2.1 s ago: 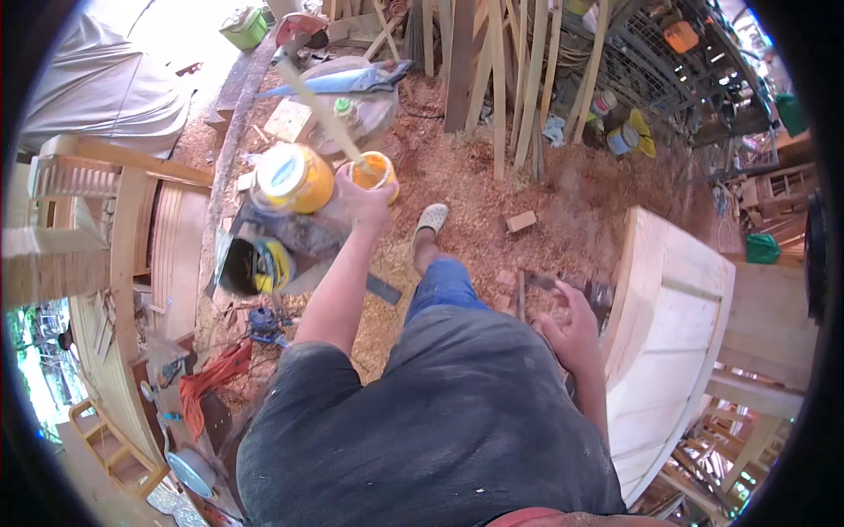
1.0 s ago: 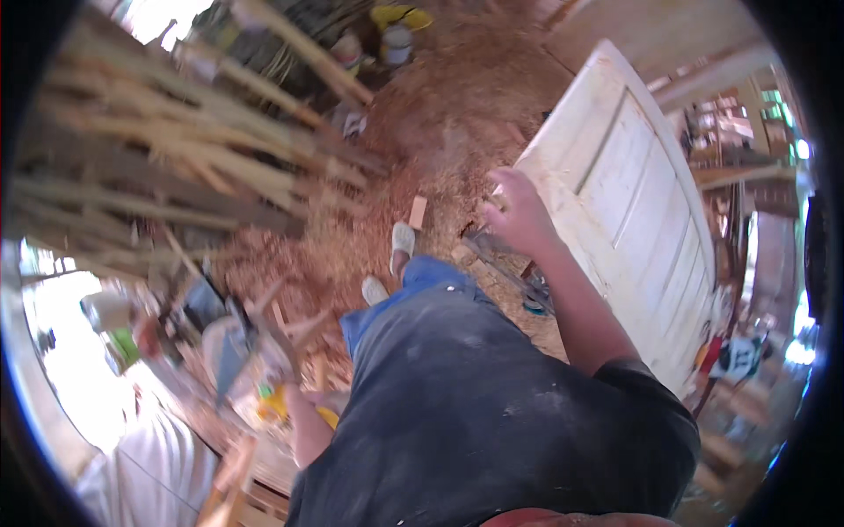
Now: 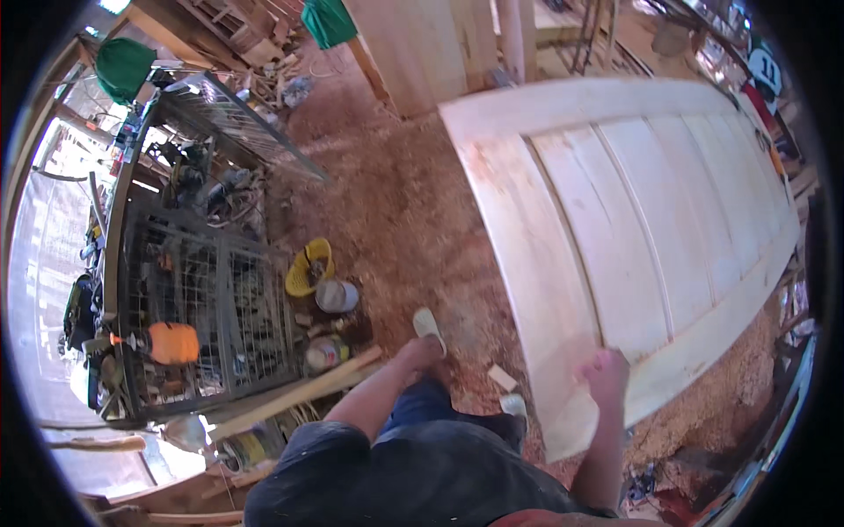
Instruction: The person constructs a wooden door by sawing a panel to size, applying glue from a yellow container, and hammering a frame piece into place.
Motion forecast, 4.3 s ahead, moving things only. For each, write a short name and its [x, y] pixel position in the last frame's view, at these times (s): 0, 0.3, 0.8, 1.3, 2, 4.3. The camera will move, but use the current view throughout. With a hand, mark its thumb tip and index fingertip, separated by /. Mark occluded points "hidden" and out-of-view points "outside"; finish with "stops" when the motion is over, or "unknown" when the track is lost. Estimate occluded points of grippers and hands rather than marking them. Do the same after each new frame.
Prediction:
left hand: [439, 361]/[438, 350] [377, 287]/[378, 284] [334, 266]/[336, 268] [328, 197]/[334, 195] [330, 48]/[331, 48] unknown
right hand: [582, 368]/[595, 365] [607, 370]/[617, 370] [538, 145]/[545, 155] [375, 124]/[385, 125] [380, 82]/[389, 86] outside

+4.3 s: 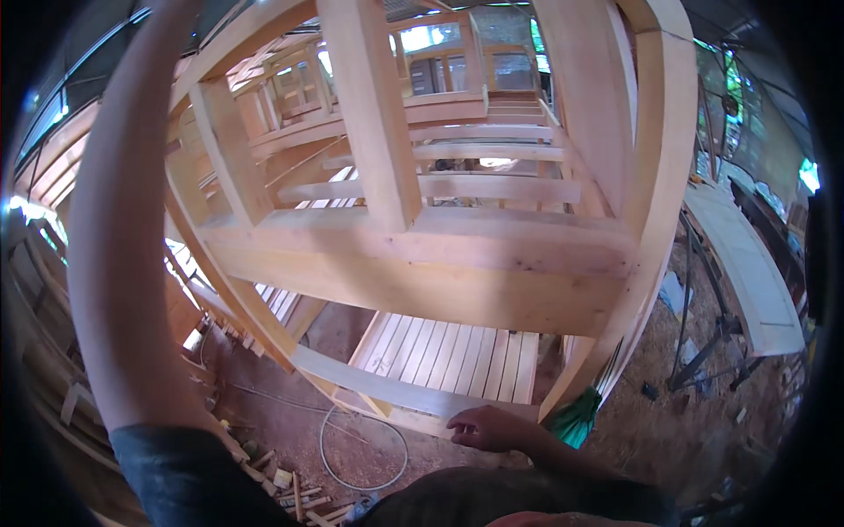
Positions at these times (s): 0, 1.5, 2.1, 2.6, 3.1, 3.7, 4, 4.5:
left hand: outside outside [398, 242]/[384, 218] [575, 472]/[574, 465] [655, 455]/[651, 452] [641, 386]/[634, 386] [673, 344]/[669, 346] [616, 329]/[611, 335]
right hand: [455, 441]/[453, 427] [497, 463]/[504, 450] [518, 494]/[523, 486] [627, 472]/[625, 464] [694, 471]/[694, 466] [733, 396]/[734, 397] [730, 346]/[729, 350] [705, 263]/[703, 263]

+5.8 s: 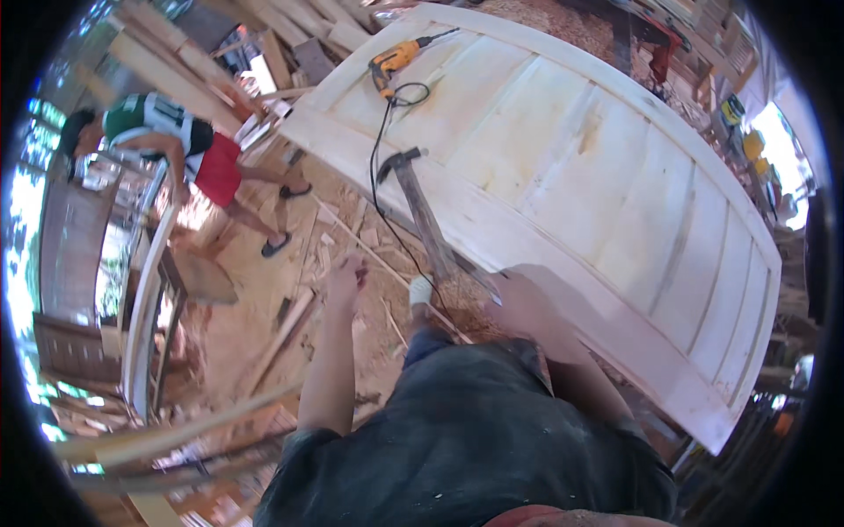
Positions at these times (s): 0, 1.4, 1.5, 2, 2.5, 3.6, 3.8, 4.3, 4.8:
orange corded electric drill: [397, 58] [454, 139] [484, 211] [486, 411] [471, 415] [458, 417] [458, 417] [458, 417] hidden
claw hammer: [421, 211] [494, 364] [496, 398] [417, 467] [394, 459] [440, 448] [440, 448] hidden hidden
left hand: [359, 254]/[365, 259] [399, 186]/[404, 180] [416, 242]/[421, 231] [464, 393]/[468, 389] [452, 406]/[453, 404] [440, 386]/[442, 385] [450, 373]/[452, 371] [546, 391]/[551, 388] [556, 258]/[555, 246]
right hand: [486, 305]/[491, 281] [440, 401]/[452, 403] [437, 424]/[445, 430] [375, 450]/[377, 452] [359, 414]/[360, 415] [363, 385]/[364, 382] [377, 400]/[373, 395] [466, 458]/[466, 455] [534, 432]/[533, 431]

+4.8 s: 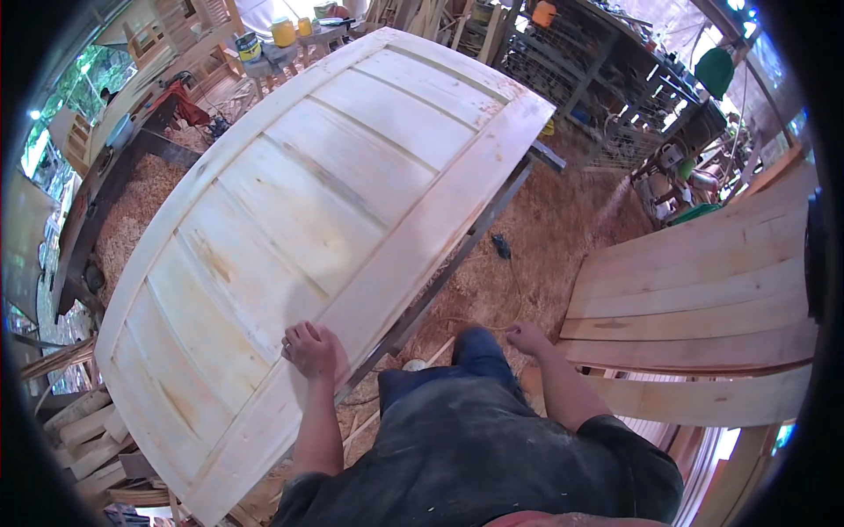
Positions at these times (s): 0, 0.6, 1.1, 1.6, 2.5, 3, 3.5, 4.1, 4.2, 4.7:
pale wooden panel door: [297, 237] [297, 237] [348, 194] [337, 204] [281, 280] [305, 230] [310, 245] [342, 214] [333, 201] [199, 76]
left hand: [320, 329]/[308, 327] [372, 258]/[362, 260] [371, 263]/[361, 268] [358, 272]/[347, 275] [297, 396]/[312, 394] [288, 403]/[293, 390] [308, 423]/[305, 412] [298, 452]/[290, 445] [275, 453]/[260, 451] unknown
right hand: [508, 335]/[508, 333] [539, 286]/[538, 286] [489, 179]/[487, 186] [487, 172]/[486, 182] [492, 168]/[479, 180] [486, 176]/[480, 189] [518, 178]/[509, 184] [550, 71]/[534, 82] [548, 52]/[539, 54] outside

